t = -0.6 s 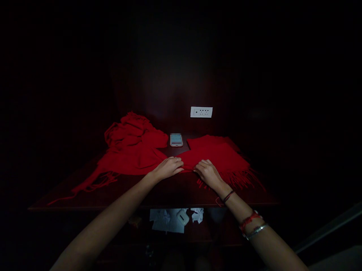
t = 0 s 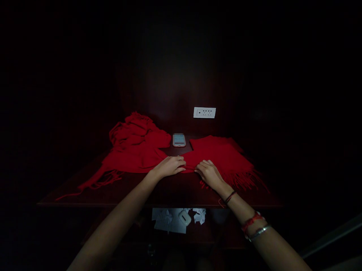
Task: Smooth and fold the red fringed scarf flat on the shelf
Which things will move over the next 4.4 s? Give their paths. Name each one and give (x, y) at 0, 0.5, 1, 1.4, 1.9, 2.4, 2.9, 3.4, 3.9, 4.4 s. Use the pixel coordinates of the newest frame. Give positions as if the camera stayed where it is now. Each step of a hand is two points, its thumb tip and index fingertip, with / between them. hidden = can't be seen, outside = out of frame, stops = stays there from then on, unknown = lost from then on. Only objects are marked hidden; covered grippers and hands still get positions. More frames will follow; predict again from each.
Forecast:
red fringed scarf: (187, 160) (187, 160) (186, 159) (186, 160) (186, 160) (188, 160) (188, 160) (180, 163) (176, 165) (181, 162)
left hand: (185, 168)/(183, 167) (184, 166)/(182, 166) (183, 165)/(181, 165) (185, 169)/(184, 167) (184, 167)/(181, 168) (184, 170)/(181, 171) (184, 171)/(182, 171) (154, 163)/(156, 162) (143, 170)/(146, 163) (179, 173)/(178, 172)
right hand: (195, 170)/(197, 172) (195, 168)/(195, 167) (188, 167)/(189, 168) (188, 168)/(190, 170) (199, 168)/(200, 169) (221, 171)/(221, 172) (193, 174)/(192, 172) (194, 174)/(194, 176) stops

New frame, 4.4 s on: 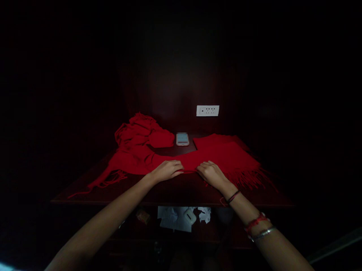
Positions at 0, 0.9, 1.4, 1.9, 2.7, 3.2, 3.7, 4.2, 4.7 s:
left hand: (183, 171)/(182, 171) (188, 155)/(187, 155) (190, 153)/(191, 152) (191, 154)/(190, 152) (192, 152)/(193, 151) (199, 148)/(197, 149) (204, 145)/(204, 143) (204, 147)/(205, 148) (187, 154)/(185, 154)

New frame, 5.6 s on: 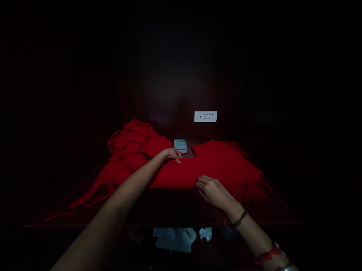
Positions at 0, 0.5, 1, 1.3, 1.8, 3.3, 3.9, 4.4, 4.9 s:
left hand: (180, 164)/(181, 160) (181, 163)/(181, 160) (183, 162)/(183, 162) (188, 160)/(188, 158) (189, 173)/(193, 166) (184, 192)/(189, 177) (176, 183)/(179, 183) (176, 186)/(177, 185) (176, 190)/(176, 190)
right hand: (199, 187)/(197, 189) (199, 187)/(197, 189) (199, 188)/(197, 189) (199, 187)/(197, 189) (199, 188)/(197, 189) (197, 188)/(195, 187) (191, 187)/(192, 188) (188, 189)/(188, 187) (189, 189)/(189, 191)

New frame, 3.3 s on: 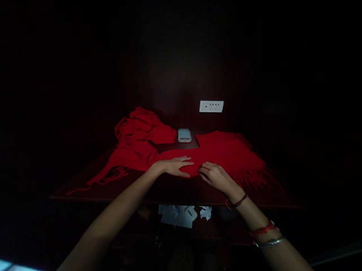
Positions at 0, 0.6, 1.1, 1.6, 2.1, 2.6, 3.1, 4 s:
left hand: (189, 177)/(193, 164) (181, 168)/(184, 169) (181, 171)/(182, 171) (181, 175)/(181, 175) (170, 170)/(172, 172) (139, 156)/(138, 157) (179, 172)/(183, 163) (186, 162)/(192, 157)
right hand: (201, 174)/(199, 173) (195, 172)/(196, 174) (193, 175)/(192, 173) (193, 174)/(193, 176) (196, 177)/(191, 177) stops

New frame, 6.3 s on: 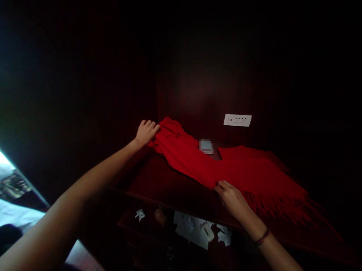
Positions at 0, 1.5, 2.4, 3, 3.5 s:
left hand: (155, 132)/(157, 129) (191, 183)/(202, 182) (194, 188)/(199, 191) (210, 188)/(218, 187) (199, 186)/(206, 188)

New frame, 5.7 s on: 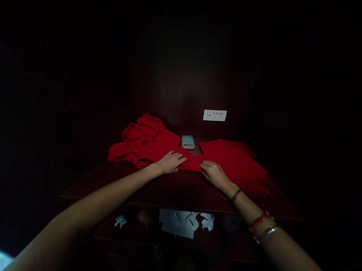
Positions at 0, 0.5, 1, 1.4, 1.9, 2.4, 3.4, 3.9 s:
red fringed scarf: (187, 160) (186, 155) (179, 171) stops
left hand: (177, 168)/(184, 160) (171, 157)/(177, 153) unknown
right hand: (202, 170)/(198, 169) (204, 162)/(199, 158) (195, 184)/(193, 186) (196, 184)/(189, 182) (198, 185)/(190, 182) unknown

